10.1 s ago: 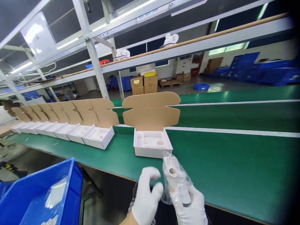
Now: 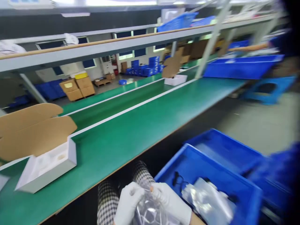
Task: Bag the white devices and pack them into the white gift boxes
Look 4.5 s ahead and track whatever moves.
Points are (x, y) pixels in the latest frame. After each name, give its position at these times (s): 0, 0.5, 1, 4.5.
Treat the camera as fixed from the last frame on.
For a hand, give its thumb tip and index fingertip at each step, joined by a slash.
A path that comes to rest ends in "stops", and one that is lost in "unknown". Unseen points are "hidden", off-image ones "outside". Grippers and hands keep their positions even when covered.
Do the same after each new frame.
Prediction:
clear plastic bag: (151, 209) (176, 204) (163, 190) (117, 214)
left hand: (142, 187)/(140, 195) (155, 177)/(159, 179) (149, 171)/(153, 173) (103, 201)/(111, 198)
right hand: (149, 185)/(155, 197) (180, 185)/(185, 197) (204, 168)/(204, 171) (117, 146)/(121, 152)

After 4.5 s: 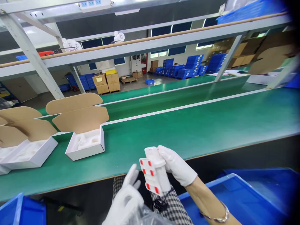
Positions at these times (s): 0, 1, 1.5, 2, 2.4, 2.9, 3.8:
clear plastic bag: (150, 218) (133, 168) (129, 154) (131, 150) (128, 147) (136, 151) (124, 159)
white device with red pads: (155, 171) (148, 168) (160, 172) (141, 171) (140, 165) (135, 164) (124, 161)
right hand: (154, 148)/(157, 156) (147, 169)/(134, 163) (159, 178)/(147, 168) (144, 179)/(140, 180) (141, 162)/(141, 171) unknown

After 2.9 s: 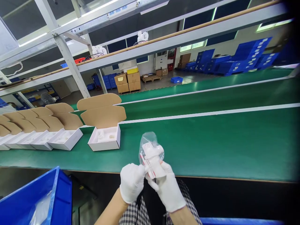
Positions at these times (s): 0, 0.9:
clear plastic bag: (150, 153) (137, 159)
white device with red pads: (148, 166) (137, 161)
left hand: (142, 170)/(145, 170) (135, 152)/(146, 152)

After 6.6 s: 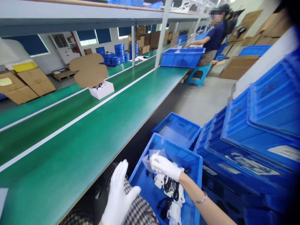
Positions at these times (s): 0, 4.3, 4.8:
clear plastic bag: (155, 161) outside (47, 223)
white device with red pads: hidden (56, 218) (99, 185)
left hand: (135, 183)/(126, 167) outside (23, 199)/(31, 198)
right hand: (145, 161)/(149, 165) outside/(55, 205) (102, 190)/(94, 193)

